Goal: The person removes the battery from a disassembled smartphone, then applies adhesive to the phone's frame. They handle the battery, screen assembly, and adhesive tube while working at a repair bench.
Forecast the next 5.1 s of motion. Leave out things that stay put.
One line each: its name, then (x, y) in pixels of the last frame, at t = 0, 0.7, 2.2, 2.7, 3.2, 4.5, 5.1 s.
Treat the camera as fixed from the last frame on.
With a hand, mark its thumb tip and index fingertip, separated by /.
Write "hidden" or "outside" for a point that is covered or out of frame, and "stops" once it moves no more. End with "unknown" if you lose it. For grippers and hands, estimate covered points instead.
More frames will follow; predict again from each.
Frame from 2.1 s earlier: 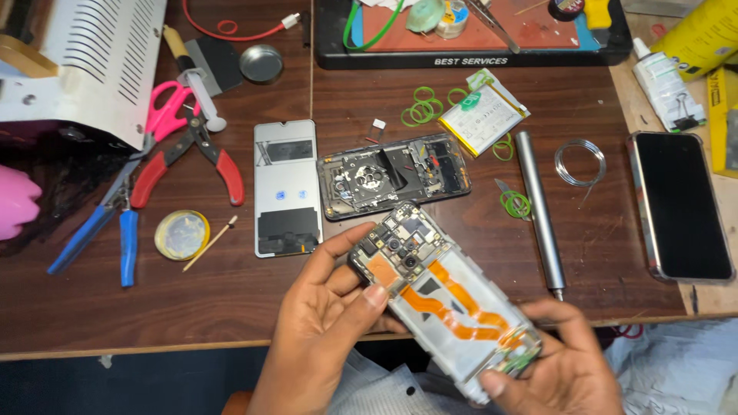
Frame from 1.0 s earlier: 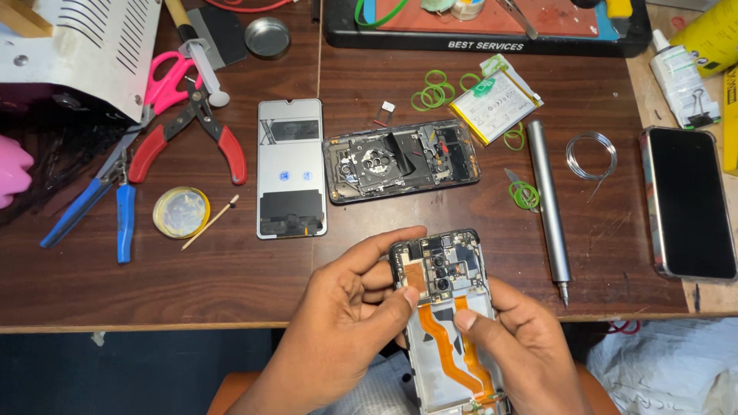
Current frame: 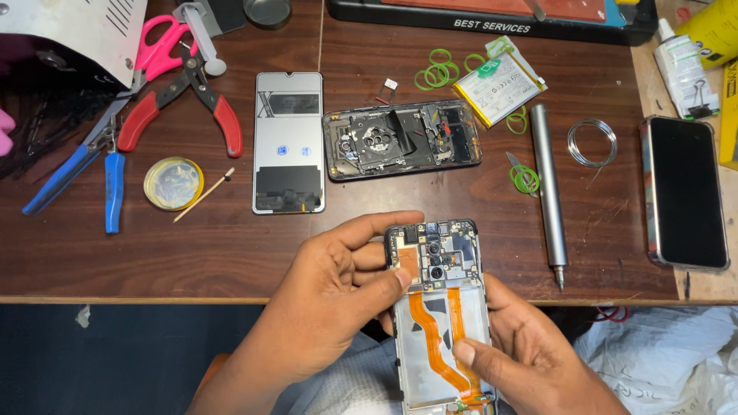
phone midframe with motherboard and orange flex cables: (441, 320) (438, 320) (396, 277) (403, 263) (397, 267) (442, 278) (443, 268)
silver phone battery with yellow edges: (498, 85) (498, 85) (498, 85) (499, 85) (544, 62) (445, 302) (447, 283)
left hand: (407, 275)/(424, 223) (413, 266)/(428, 218) (364, 243)/(367, 194) (354, 210)/(368, 172) (344, 207)/(367, 171) (421, 297)/(421, 222) (425, 282)/(422, 234)
right hand: (457, 349)/(440, 277) (446, 348)/(437, 277) (439, 327)/(409, 289) (490, 117)/(538, 52) (546, 111)/(584, 34) (481, 308)/(465, 283) (478, 287)/(453, 268)

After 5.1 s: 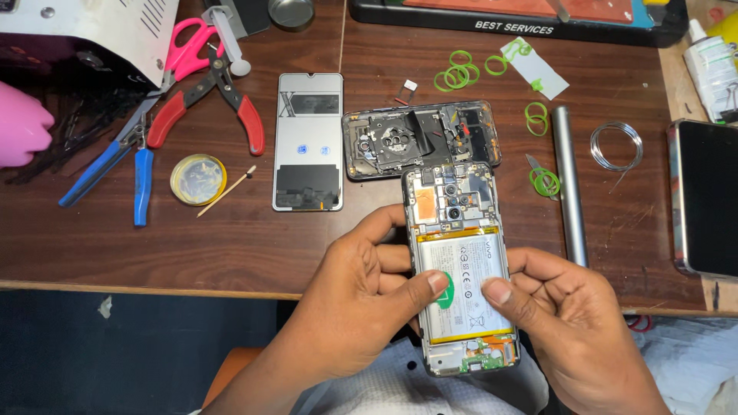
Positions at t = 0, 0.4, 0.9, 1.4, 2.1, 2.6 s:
phone midframe with motherboard and orange flex cables: (460, 269) (455, 259) (441, 240) (441, 241) (413, 245) (407, 243)
silver phone battery with yellow edges: (464, 285) (460, 275) (456, 252) (461, 251) (578, 247) (543, 230)
silver electric screwdriver: (570, 194) (570, 194) (570, 194) (570, 194) (570, 194) (582, 175)
left hand: (442, 281)/(440, 234) (414, 238)/(432, 227) (412, 246)/(413, 233) (416, 249)/(415, 237) (378, 240)/(383, 225) (368, 237)/(373, 222)
right hand: (496, 289)/(470, 269) (480, 272)/(466, 239) (436, 286)/(459, 252) (454, 283)/(458, 282) (643, 246)/(577, 229) (530, 263)/(539, 251)

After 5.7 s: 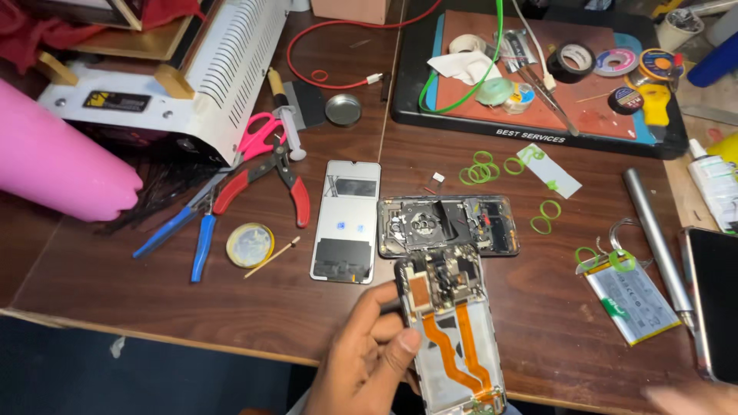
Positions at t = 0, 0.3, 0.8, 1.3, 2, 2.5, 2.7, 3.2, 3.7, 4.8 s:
phone midframe with motherboard and orange flex cables: (450, 334) (475, 344) (446, 367) (400, 347) (338, 321) (340, 320) (342, 317) (342, 318) (343, 318) (428, 322)
black motherboard cover plate: (427, 222) (427, 222) (427, 222) (427, 222) (424, 218) (595, 230) (580, 254) (564, 249) (552, 249) (555, 253)
left hand: (412, 330)/(417, 285) (432, 357)/(429, 311) (322, 340)/(430, 294) (308, 315)/(412, 285) (238, 291)/(336, 256) (243, 286)/(341, 255) (246, 284)/(339, 255) (248, 279)/(341, 251) (249, 281)/(341, 249) (331, 282)/(424, 242)

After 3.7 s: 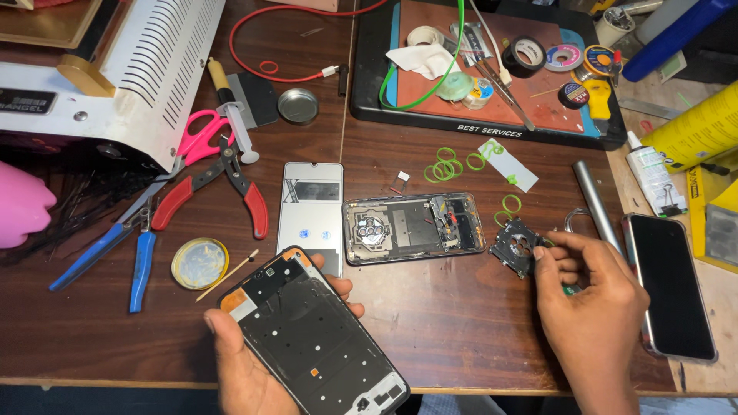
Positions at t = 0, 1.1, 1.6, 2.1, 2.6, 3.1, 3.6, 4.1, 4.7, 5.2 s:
phone midframe with motherboard and orange flex cables: (314, 340) (404, 334) (403, 337) (402, 347) (426, 382) (429, 385) (441, 356) (483, 384) (478, 381) (477, 381)
left hand: (202, 313)/(306, 263) (299, 304)/(396, 251) (303, 298)/(419, 260) (304, 309)/(425, 271) (326, 345)/(454, 294) (323, 326)/(468, 306) (421, 385)/(406, 273) (439, 392)/(419, 310) stops
right hand: (543, 252)/(554, 236) (402, 389)/(393, 377) (429, 412)/(412, 393) (433, 414)/(418, 394) outside/(407, 411) outside (459, 408)/(448, 375) (498, 403)/(489, 356) (498, 403)/(490, 352) (498, 403)/(490, 349)

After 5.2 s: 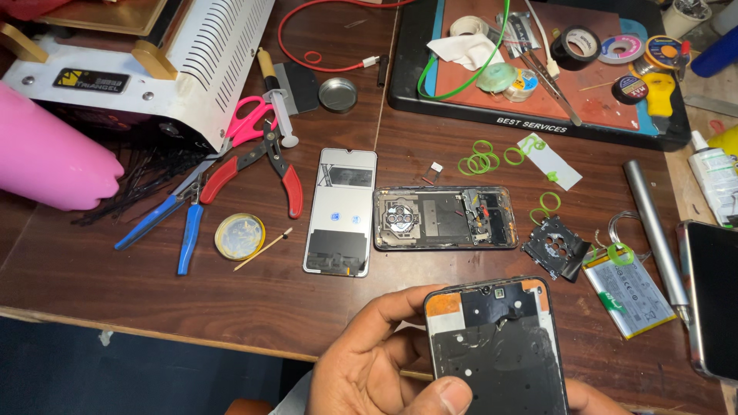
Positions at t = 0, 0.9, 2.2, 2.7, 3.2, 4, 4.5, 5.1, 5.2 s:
phone midframe with motherboard and orange flex cables: (496, 372) (477, 344) hidden (482, 287) stops
left hand: (457, 374)/(440, 290) (423, 396)/(410, 274) unknown
right hand: (517, 399)/(513, 344) (502, 334)/(484, 311) outside outside outside outside outside outside outside

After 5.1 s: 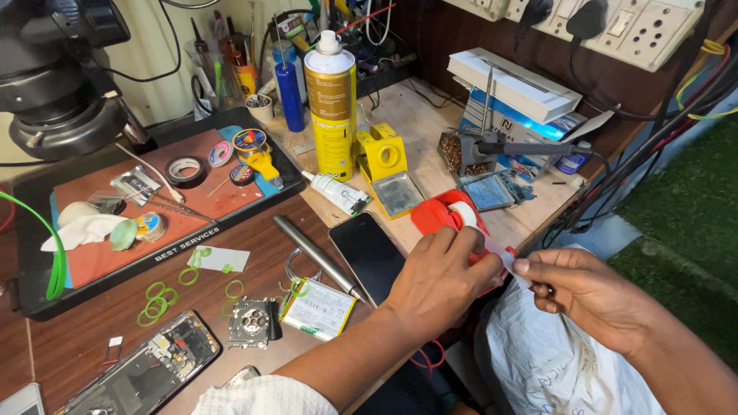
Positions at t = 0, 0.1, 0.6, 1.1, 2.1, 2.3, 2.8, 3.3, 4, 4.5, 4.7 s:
strip of translucent white tape: (511, 264) (512, 264) (514, 268) (516, 271) outside outside outside outside outside outside outside
left hand: (493, 284)/(492, 266) (493, 284)/(492, 266) (495, 284)/(493, 267) (496, 283)/(493, 267) outside outside outside outside outside outside outside

